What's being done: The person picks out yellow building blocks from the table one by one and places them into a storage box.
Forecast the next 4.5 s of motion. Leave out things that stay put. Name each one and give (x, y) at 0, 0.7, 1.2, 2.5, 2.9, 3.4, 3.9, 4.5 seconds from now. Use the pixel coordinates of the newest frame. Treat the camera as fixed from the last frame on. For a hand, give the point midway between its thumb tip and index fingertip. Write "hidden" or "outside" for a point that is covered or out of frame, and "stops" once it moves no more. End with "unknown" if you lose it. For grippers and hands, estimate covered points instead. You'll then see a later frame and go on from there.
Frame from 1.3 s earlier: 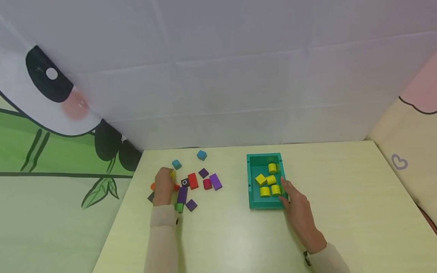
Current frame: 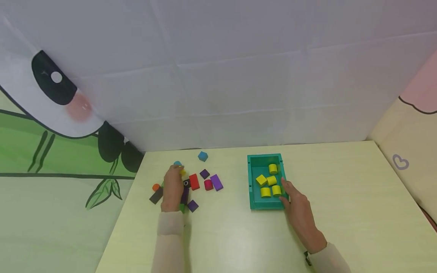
yellow building block: (182, 171) (197, 167) (208, 164) (233, 164) (242, 163) (250, 163) (258, 164) (263, 167)
left hand: (175, 170) (191, 168) (200, 165) (226, 165) (235, 163) (243, 163) (251, 165) (255, 167)

